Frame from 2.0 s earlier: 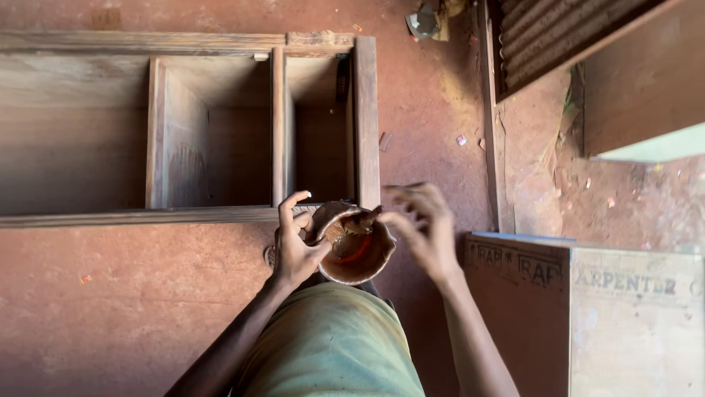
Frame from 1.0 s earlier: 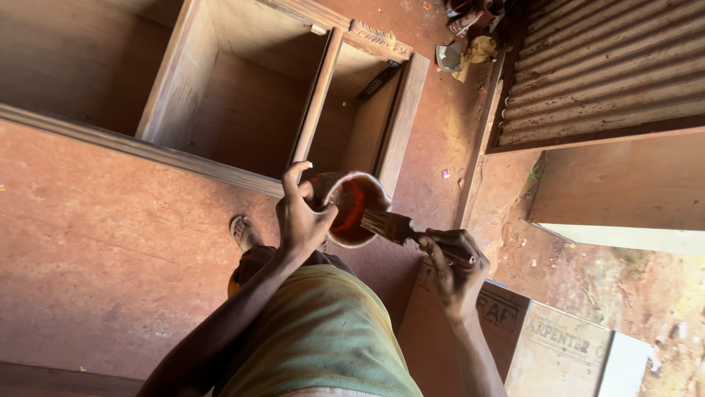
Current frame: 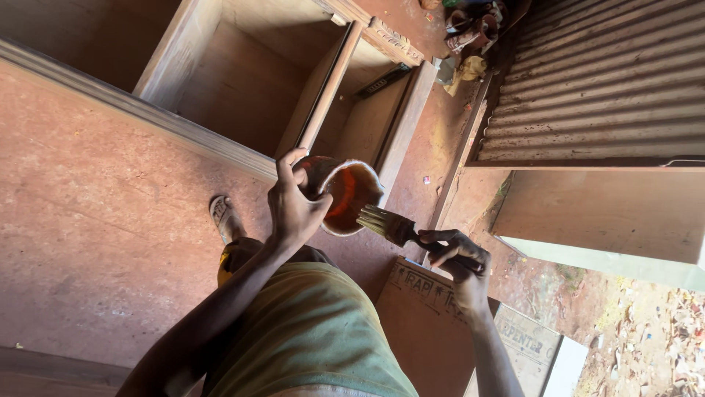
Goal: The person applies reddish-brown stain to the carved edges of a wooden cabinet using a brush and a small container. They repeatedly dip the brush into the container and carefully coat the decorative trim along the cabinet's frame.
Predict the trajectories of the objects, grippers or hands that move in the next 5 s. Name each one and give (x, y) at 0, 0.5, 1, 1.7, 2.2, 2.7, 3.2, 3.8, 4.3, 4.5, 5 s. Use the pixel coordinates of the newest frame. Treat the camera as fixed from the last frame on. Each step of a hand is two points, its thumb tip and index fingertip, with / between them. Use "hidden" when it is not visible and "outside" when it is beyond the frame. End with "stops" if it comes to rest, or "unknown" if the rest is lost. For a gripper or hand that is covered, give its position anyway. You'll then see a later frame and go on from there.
small stain-coated jug: (344, 194) (355, 210) (355, 213) (348, 200) (354, 199) (339, 189) (338, 190) (313, 187) (222, 211) (188, 281) (234, 351)
paintbrush with dark red handle: (412, 234) (377, 220) (384, 213) (413, 235) (398, 211) (421, 224) (384, 217) (393, 227) (380, 190) (358, 182) (345, 186)
left hand: (325, 191)/(302, 150) (333, 207)/(317, 164) (332, 207)/(317, 167) (324, 195)/(303, 158) (329, 194)/(311, 158) (317, 187)/(295, 151) (317, 187)/(297, 148) (292, 185)/(268, 148) (205, 229)/(170, 221) (188, 307)/(148, 317) (244, 374)/outside
right hand: (434, 259)/(436, 263) (378, 226)/(372, 214) (374, 215)/(372, 210) (426, 258)/(424, 259) (422, 213)/(422, 210) (443, 228)/(442, 224) (401, 236)/(397, 235) (412, 248)/(409, 244) (399, 184)/(398, 180) (364, 178)/(361, 174) (336, 184)/(334, 186)

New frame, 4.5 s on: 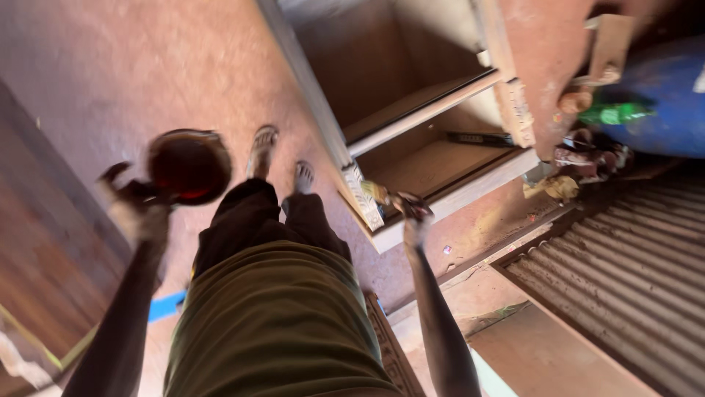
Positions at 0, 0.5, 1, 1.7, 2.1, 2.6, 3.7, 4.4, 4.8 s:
small stain-coated jug: (188, 167) (178, 256) (175, 247) (169, 259) (178, 255) (183, 256) (191, 253) (178, 259) (177, 253)
paintbrush with dark red handle: (393, 201) (379, 196) (359, 175) (344, 168) (360, 183) (357, 192) (366, 184) stops
left hand: (171, 188)/(132, 169) (168, 283)/(131, 284) (170, 278)/(132, 277) (164, 289)/(130, 289) (172, 287)/(139, 284) (176, 286)/(144, 285) (185, 284)/(152, 280) (175, 288)/(143, 288) (174, 286)/(144, 286)
right hand: (402, 201)/(402, 196) (373, 188)/(370, 189) (363, 166)/(359, 171) (346, 162)/(343, 165) (356, 175)/(353, 180) (361, 194)/(356, 191) (370, 165)/(371, 168) (373, 178)/(374, 183) (372, 183)/(368, 186)

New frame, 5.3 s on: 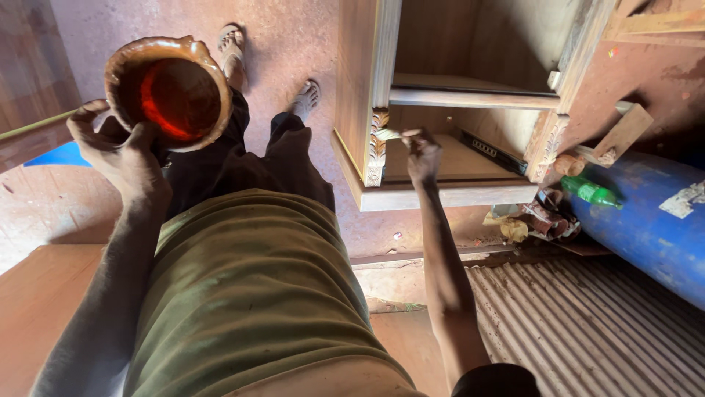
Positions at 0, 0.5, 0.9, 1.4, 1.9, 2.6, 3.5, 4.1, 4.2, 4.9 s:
small stain-coated jug: (169, 94) (174, 92) (190, 93) (190, 94) (192, 82) (209, 103) (205, 99) (212, 96) stops
paintbrush with dark red handle: (402, 135) (400, 155) (393, 156) (390, 158) (390, 176) (390, 189) (386, 195) (389, 189) (386, 189) (357, 185)
left hand: (147, 130)/(106, 107) (154, 126)/(114, 105) (164, 126)/(126, 101) (167, 126)/(132, 101) (171, 122)/(136, 98) (185, 128)/(148, 102) stops
right hand: (410, 133)/(404, 134) (410, 153)/(406, 150) (392, 154)/(389, 151) (395, 163)/(392, 156) (393, 192)/(392, 187) (393, 191)/(393, 188) (390, 202)/(388, 198) (390, 198)/(387, 186) (390, 198)/(390, 183) (341, 201)/(335, 195)

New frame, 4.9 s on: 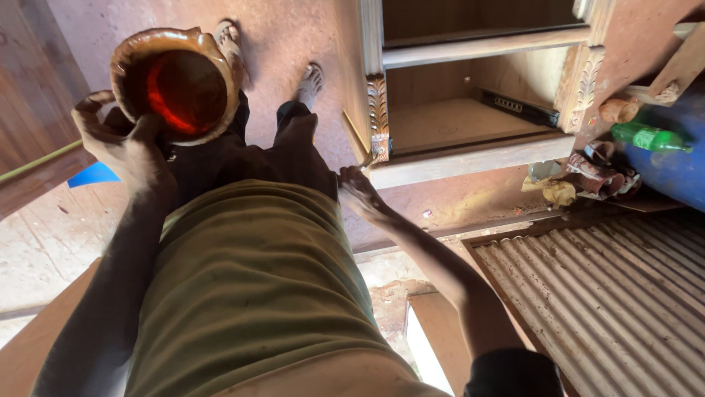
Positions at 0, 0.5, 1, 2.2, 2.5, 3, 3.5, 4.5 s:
small stain-coated jug: (174, 87) (152, 106) (165, 90) (161, 89) (167, 85) (165, 86) (163, 90) (156, 95)
paintbrush with dark red handle: (361, 167) (360, 176) (395, 163) (400, 149) (395, 157) (398, 142) (392, 127) (403, 131)
left hand: (152, 125)/(113, 100) (132, 138)/(85, 119) (140, 128)/(99, 104) (141, 127)/(93, 103) (144, 122)/(104, 99) (144, 123)/(104, 101) (143, 124)/(100, 100) (134, 130)/(94, 113)
right hand: (346, 185)/(340, 179) (337, 180)/(337, 179) (401, 165)/(398, 162) (404, 155)/(399, 151) (398, 169)/(396, 162) (408, 150)/(404, 147) (404, 129)/(398, 128) (412, 119)/(407, 119)

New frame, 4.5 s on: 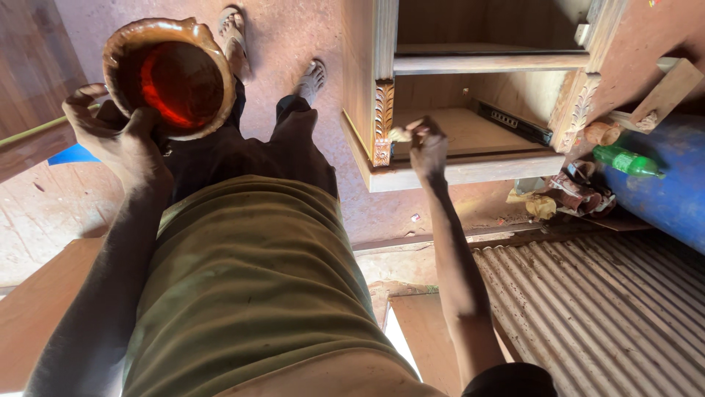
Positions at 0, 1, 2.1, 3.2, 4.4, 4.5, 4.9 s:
small stain-coated jug: (170, 79) (159, 73) (138, 79) (116, 75) (133, 81) (130, 76) (133, 86)
paintbrush with dark red handle: (409, 135) (399, 161) (395, 54) (395, 57) (387, 65) (390, 52) (392, 49)
left hand: (145, 113)/(104, 92) (134, 109)/(90, 84) (118, 120)/(70, 100) (105, 119)/(60, 105) (121, 123)/(77, 104) stops
right hand: (419, 124)/(414, 123) (406, 149)/(403, 147) (405, 32)/(402, 37) (401, 47)/(402, 50) (387, 47)/(385, 52) (389, 42)/(388, 47) (387, 37)/(389, 42)

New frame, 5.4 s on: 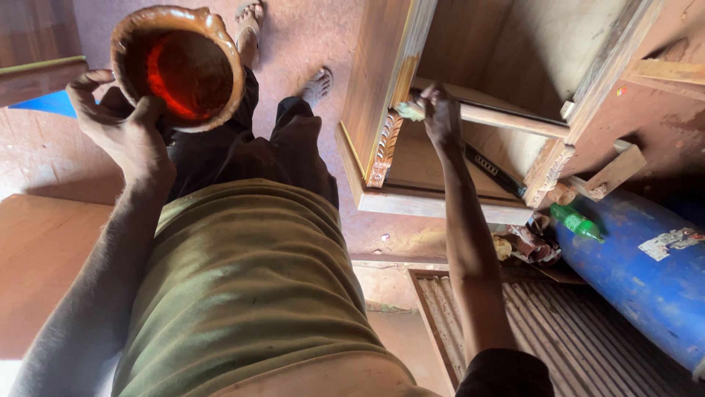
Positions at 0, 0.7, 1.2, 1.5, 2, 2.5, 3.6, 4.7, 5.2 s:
small stain-coated jug: (177, 69) (205, 75) (225, 83) (276, 155) (328, 277) (420, 319) (571, 328) (532, 311) (548, 329)
paintbrush with dark red handle: (421, 108) (424, 111) (406, 185) (411, 254) (339, 290) (466, 369) (588, 366) (629, 199) (578, 224)
left hand: (152, 105)/(112, 79) (175, 111)/(139, 82) (193, 112)/(159, 84) (249, 158)/(221, 128) (309, 262)/(307, 240) (403, 305)/(410, 292) (561, 315)/(575, 302) (524, 324)/(509, 330) (553, 339)/(544, 352)
right hand: (423, 94)/(426, 95) (434, 111)/(431, 113) (413, 177)/(412, 181) (428, 269)/(439, 272) (332, 287)/(331, 282) (476, 377)/(481, 373) (585, 377)/(591, 382) (644, 200)/(645, 195) (588, 227)/(584, 230)

